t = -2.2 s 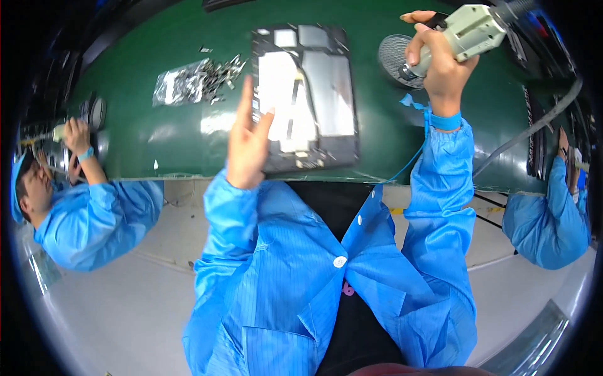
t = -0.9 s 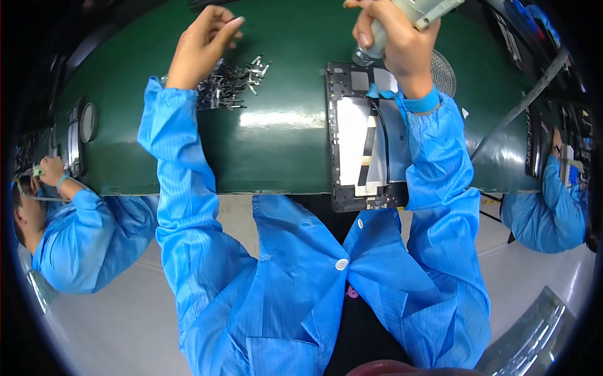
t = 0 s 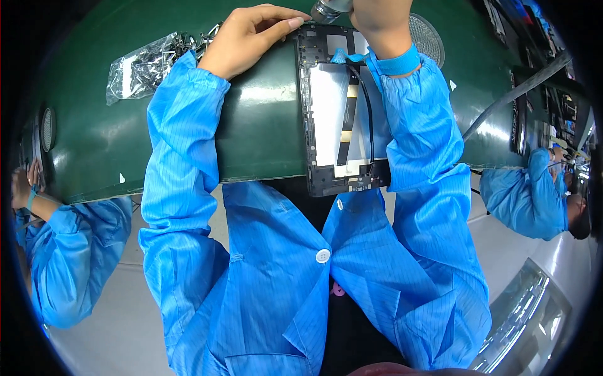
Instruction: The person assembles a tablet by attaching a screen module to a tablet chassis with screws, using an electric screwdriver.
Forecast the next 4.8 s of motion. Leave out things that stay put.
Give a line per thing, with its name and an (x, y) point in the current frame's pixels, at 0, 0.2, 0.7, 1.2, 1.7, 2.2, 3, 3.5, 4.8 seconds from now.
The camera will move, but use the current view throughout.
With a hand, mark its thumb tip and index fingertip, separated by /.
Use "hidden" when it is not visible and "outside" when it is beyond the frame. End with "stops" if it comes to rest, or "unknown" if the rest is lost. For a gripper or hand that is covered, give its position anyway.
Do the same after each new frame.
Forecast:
electric screwdriver: (334, 7) (334, 11) (322, 18) (322, 22) (319, 22) (315, 21) (525, 51) (487, 51) (438, 35)
black tablet chassis: (345, 111) (346, 112) (346, 112) (346, 114) (346, 119) (350, 121) outside outside outside
left hand: (290, 27)/(293, 21) (295, 28)/(297, 17) (302, 26)/(301, 24) (305, 26)/(305, 22) (302, 26)/(301, 24) (292, 23)/(292, 19) (299, 14)/outside outside (384, 10)/outside
right hand: outside outside outside outside outside outside (512, 28)/(504, 11) (476, 27)/(477, 13) outside

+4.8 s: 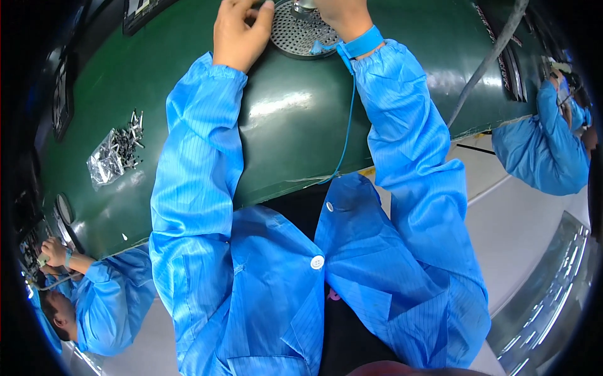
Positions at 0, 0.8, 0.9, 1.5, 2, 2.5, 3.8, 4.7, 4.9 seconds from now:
electric screwdriver: (303, 6) (298, 3) (300, 3) (304, 6) outside (326, 6) hidden (309, 5) outside
round perforated screw tray: (303, 28) (292, 31) (293, 31) (296, 34) (315, 28) (317, 30) (310, 32) (311, 32) (316, 30)
left hand: (270, 7)/outside (250, 1)/outside (249, 1)/outside (298, 30)/(292, 9) (305, 27)/(295, 14) (309, 15)/outside (294, 14)/outside (284, 12)/outside (290, 14)/outside

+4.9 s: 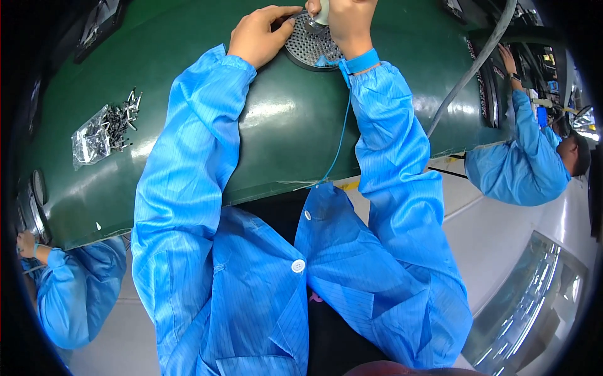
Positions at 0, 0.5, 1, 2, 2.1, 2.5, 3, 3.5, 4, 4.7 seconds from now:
electric screwdriver: (322, 11) outside outside outside outside outside (201, 17) (177, 53) (174, 68) (176, 76)
black tablet chassis: hidden outside outside (242, 143) (242, 143) (242, 143) (242, 143) (243, 139) (245, 141) (238, 145)
small metal bracket: hidden hidden hidden hidden hidden (131, 104) (182, 62) (204, 64) (202, 67) hidden
left hand: (291, 23)/(293, 10) outside outside (121, 133)/(121, 130) (121, 113)/(119, 108) (121, 111)/(121, 104) (180, 69)/(181, 59) (193, 70)/(195, 62) (187, 73)/(188, 66) (184, 74)/(188, 69)
right hand: outside outside outside outside outside outside outside (150, 7)/(150, 10) (141, 19)/(141, 20) (143, 17)/(145, 27)

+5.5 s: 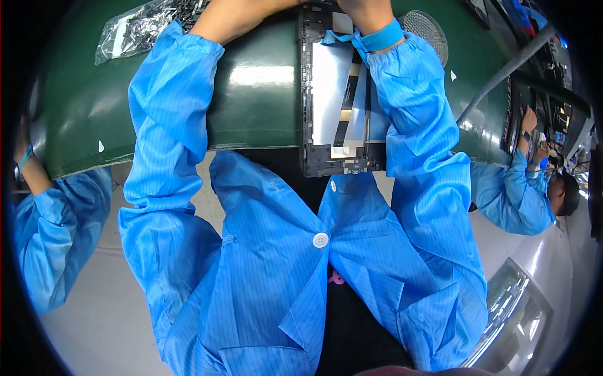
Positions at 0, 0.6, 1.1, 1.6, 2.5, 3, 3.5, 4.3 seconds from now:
electric screwdriver: outside outside (504, 23) (506, 44) outside (475, 16) (479, 30) (504, 39)
black tablet chassis: (343, 92) (351, 93) outside outside hidden hidden hidden hidden
black tablet chassis: hidden hidden hidden (511, 14) outside outside outside (342, 85)
left hand: outside (312, 109)/(311, 66) (308, 25)/outside outside outside outside outside (318, 84)/(289, 50)
right hand: outside outside outside (490, 23)/(489, 13) outside (465, 11)/(470, 3) (467, 23)/(467, 25) (485, 15)/(480, 6)

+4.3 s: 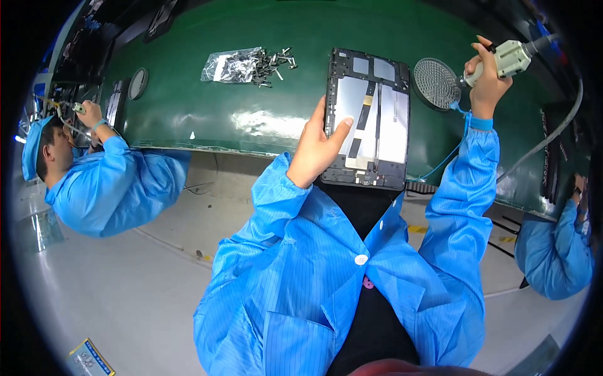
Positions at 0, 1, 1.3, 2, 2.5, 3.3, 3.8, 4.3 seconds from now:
electric screwdriver: (501, 62) (462, 66) (460, 74) (448, 69) (454, 55) (457, 55) (459, 55) (381, 23)
small metal bracket: hidden (333, 24) (334, 21) (331, 22) (328, 21) (328, 20) (337, 44) (354, 62)
left hand: (351, 118)/(337, 95) (328, 26)/(329, 20) (329, 23)/(330, 18) (325, 23)/(327, 17) (323, 23)/(324, 17) (323, 22)/(324, 16) (329, 44)/(330, 42) (347, 59)/(349, 56)
right hand: (479, 46)/(476, 39) (453, 42)/(442, 45) (461, 49)/(446, 50) (444, 43)/(436, 48) (431, 42)/(427, 48) (434, 41)/(431, 45) (442, 30)/(436, 32) outside/(355, 3)

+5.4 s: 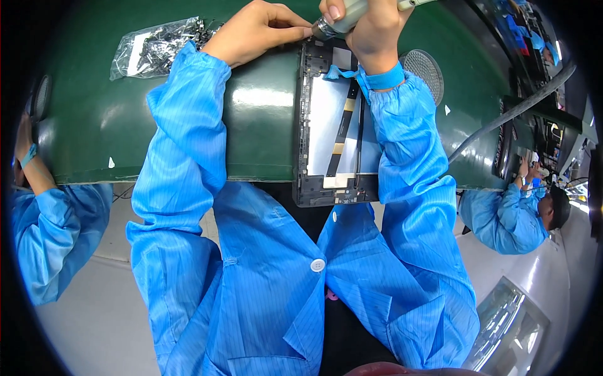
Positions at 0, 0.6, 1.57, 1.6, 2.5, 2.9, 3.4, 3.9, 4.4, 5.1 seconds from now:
electric screwdriver: (356, 11) (350, 10) (338, 6) (339, 4) (501, 68) (507, 77) (477, 70) (482, 82) (474, 75) (489, 79)
black tablet chassis: (341, 122) (339, 124) (337, 124) (337, 123) outside outside outside stops
left hand: (298, 34)/(298, 32) (298, 35)/(297, 33) (296, 26)/(296, 23) (294, 21)/(294, 19) outside outside (381, 101)/(402, 82) (384, 112)/(394, 55) (396, 105)/(409, 41) (399, 109)/(392, 29)
right hand: outside outside outside outside (484, 50)/(482, 34) (492, 64)/(497, 51) (462, 46)/(460, 41) (469, 54)/(463, 53) (471, 45)/(467, 44) (485, 56)/(480, 56)

